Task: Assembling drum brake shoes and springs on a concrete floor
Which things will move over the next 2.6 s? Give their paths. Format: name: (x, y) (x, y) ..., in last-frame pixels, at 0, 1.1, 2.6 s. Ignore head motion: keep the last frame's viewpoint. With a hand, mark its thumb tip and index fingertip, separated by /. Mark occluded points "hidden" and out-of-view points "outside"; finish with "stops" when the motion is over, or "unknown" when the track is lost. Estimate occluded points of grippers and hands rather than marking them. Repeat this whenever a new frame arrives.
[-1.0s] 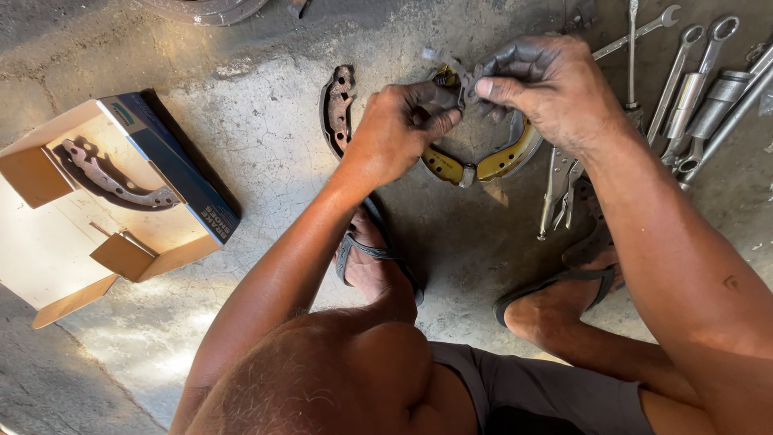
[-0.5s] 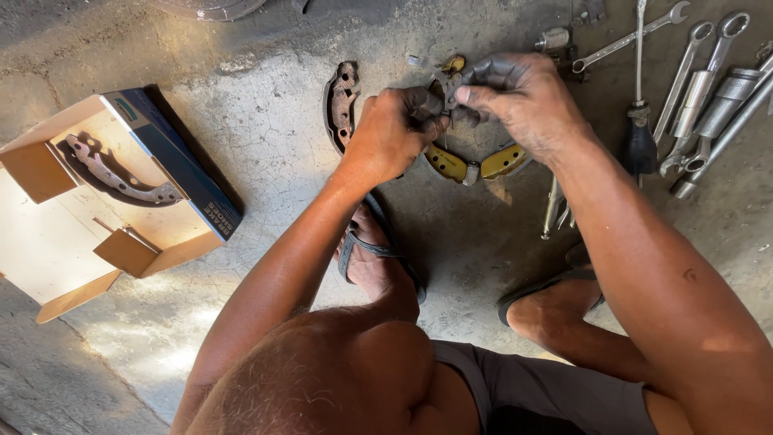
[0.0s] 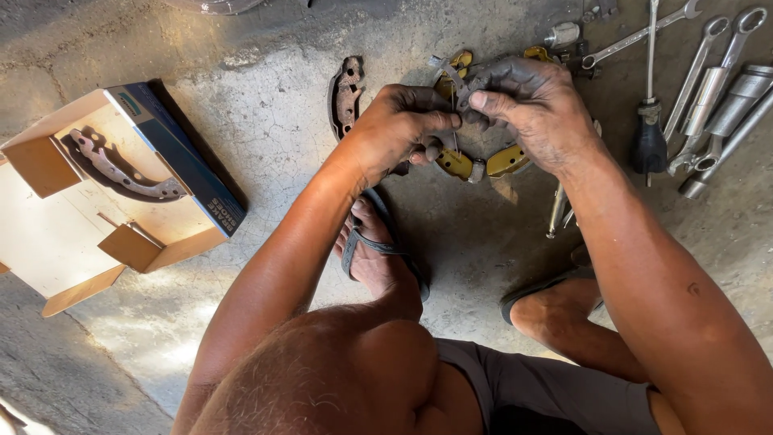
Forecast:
small metal brake adjuster strut: (459, 86) (469, 70) (464, 86)
left hand: (462, 123)/(462, 125) (446, 87)/(444, 100) (428, 123)/(419, 82)

